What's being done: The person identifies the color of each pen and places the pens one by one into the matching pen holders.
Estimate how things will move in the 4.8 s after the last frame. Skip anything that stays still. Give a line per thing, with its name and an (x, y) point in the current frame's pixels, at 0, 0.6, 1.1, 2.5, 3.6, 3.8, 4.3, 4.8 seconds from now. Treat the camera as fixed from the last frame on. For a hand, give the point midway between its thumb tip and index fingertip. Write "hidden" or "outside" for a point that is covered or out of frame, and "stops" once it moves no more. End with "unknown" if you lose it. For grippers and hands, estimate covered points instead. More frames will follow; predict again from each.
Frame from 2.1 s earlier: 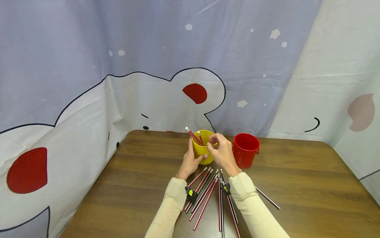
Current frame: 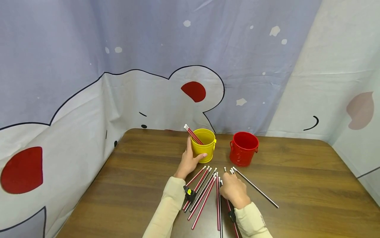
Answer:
red pencil with white eraser: (230, 209) (229, 208) (229, 208) (226, 198) (223, 180) (222, 175) (222, 170) (222, 170)
right hand: (224, 186) (221, 187) (221, 187) (221, 175) (222, 161) (221, 159) stops

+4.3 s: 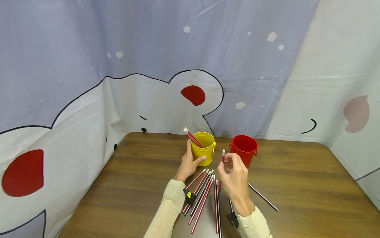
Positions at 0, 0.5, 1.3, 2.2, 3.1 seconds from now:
red pencil with white eraser: (221, 172) (222, 172) (218, 155) (214, 135) (213, 123)
right hand: (222, 159) (222, 159) (220, 143) (215, 123) (214, 112)

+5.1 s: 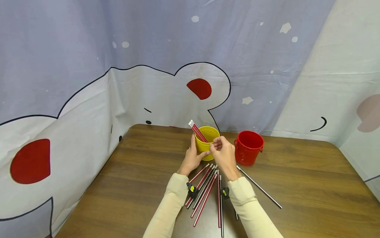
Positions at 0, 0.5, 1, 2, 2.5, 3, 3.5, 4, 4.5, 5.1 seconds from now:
red pencil with white eraser: (218, 199) (218, 199) (218, 199) (218, 199) (218, 199) (218, 201) (218, 197) (217, 189) (217, 183) (215, 175)
right hand: (212, 143) (216, 167) (216, 178) (218, 179) (217, 183) (216, 183) (216, 179) (215, 170) (215, 164) (214, 159)

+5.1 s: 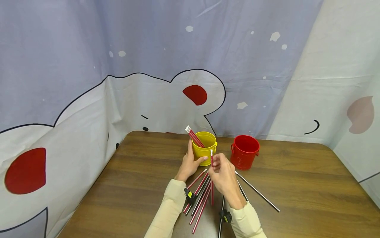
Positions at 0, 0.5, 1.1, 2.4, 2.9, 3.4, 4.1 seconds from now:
red pencil with white eraser: (212, 178) (212, 174) (212, 170) (211, 163) (210, 148) (208, 136) (206, 127)
right hand: (211, 163) (211, 160) (210, 159) (210, 153) (209, 139) (207, 126) (206, 118)

